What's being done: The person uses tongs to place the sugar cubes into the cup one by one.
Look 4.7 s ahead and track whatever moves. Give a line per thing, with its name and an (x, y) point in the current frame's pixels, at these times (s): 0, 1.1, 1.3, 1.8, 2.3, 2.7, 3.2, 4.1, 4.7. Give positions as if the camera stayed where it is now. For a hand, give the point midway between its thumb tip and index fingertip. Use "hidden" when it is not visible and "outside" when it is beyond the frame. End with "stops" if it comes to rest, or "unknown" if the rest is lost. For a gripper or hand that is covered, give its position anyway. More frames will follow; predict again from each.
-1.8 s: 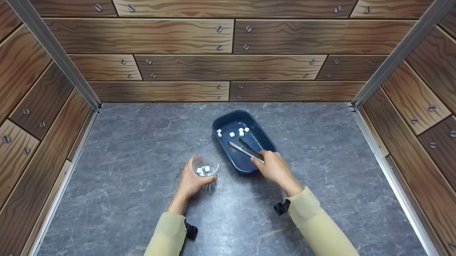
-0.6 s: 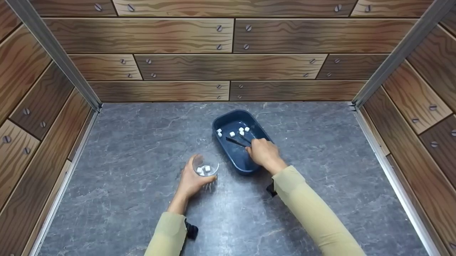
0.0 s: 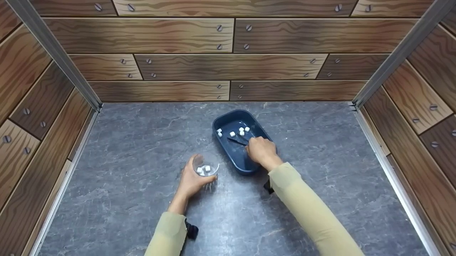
metal tongs: (242, 142) (243, 139) (243, 139) (244, 139) (246, 142) (248, 141) (248, 141) (236, 153) (228, 161)
white sugar cube: (232, 134) (233, 133) (233, 133) (233, 134) (235, 136) (237, 134) (236, 133) (219, 143) hidden
right hand: (256, 150) (256, 147) (256, 147) (256, 147) (259, 150) (261, 152) (262, 150) (250, 164) (243, 171)

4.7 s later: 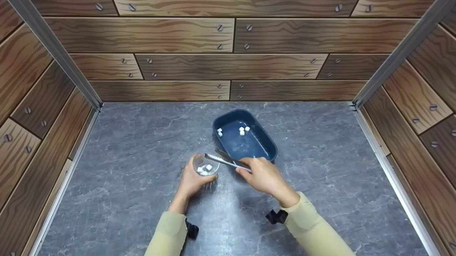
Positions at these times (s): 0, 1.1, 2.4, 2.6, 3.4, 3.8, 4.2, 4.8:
metal tongs: (228, 161) (246, 148) (249, 140) (249, 140) (250, 138) (249, 139) stops
right hand: (243, 171) (260, 156) (264, 149) stops

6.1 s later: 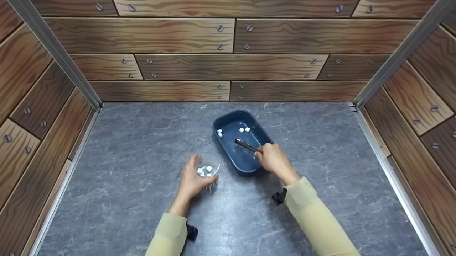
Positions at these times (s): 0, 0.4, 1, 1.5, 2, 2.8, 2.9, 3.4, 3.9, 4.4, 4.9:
metal tongs: (249, 147) (246, 146) (231, 161) (233, 156) (244, 147) (239, 145) (238, 145) (235, 143) (232, 139) (231, 139) (229, 139)
white sugar cube: (237, 141) (235, 140) (215, 153) hidden hidden hidden hidden hidden hidden hidden hidden
right hand: (261, 157) (260, 156) (246, 170) (248, 168) (256, 157) (255, 155) (253, 155) (249, 153) (246, 151) stops

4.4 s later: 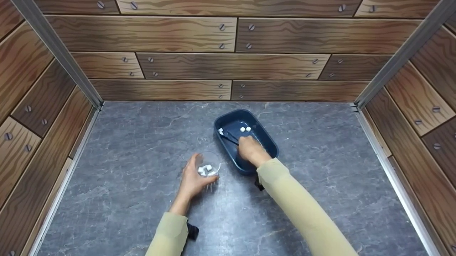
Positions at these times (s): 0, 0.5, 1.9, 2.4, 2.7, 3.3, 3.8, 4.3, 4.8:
metal tongs: (232, 139) (230, 139) (242, 138) (244, 140) (240, 143) (234, 154) (233, 158) (238, 145) (239, 138)
white sugar cube: (222, 133) (221, 133) (232, 131) (232, 132) (227, 134) (216, 144) hidden hidden hidden
right hand: (247, 150) (247, 150) (256, 150) (257, 152) (254, 155) (250, 164) (248, 169) (250, 155) (253, 148)

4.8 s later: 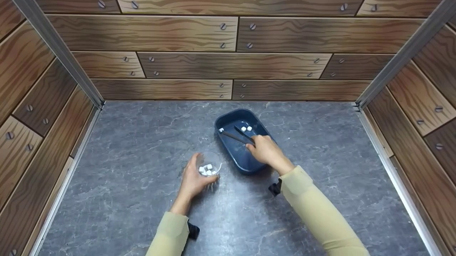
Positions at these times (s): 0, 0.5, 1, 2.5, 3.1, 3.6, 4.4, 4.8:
metal tongs: (240, 137) (238, 135) (234, 134) (231, 135) (234, 136) (238, 138) (241, 143) (243, 147)
white sugar cube: (222, 130) (222, 130) (222, 130) (222, 130) (224, 131) (226, 132) (228, 135) (229, 138)
right hand: (254, 148) (253, 147) (249, 146) (247, 143) (248, 146) (251, 149) (255, 154) (258, 157)

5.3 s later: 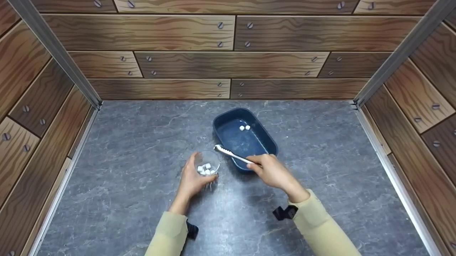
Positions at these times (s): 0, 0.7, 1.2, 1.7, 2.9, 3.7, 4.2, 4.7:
metal tongs: (235, 156) (233, 158) (240, 155) (248, 145) (246, 132) stops
right hand: (251, 165) (250, 170) (255, 167) (260, 156) (260, 141) (262, 142) stops

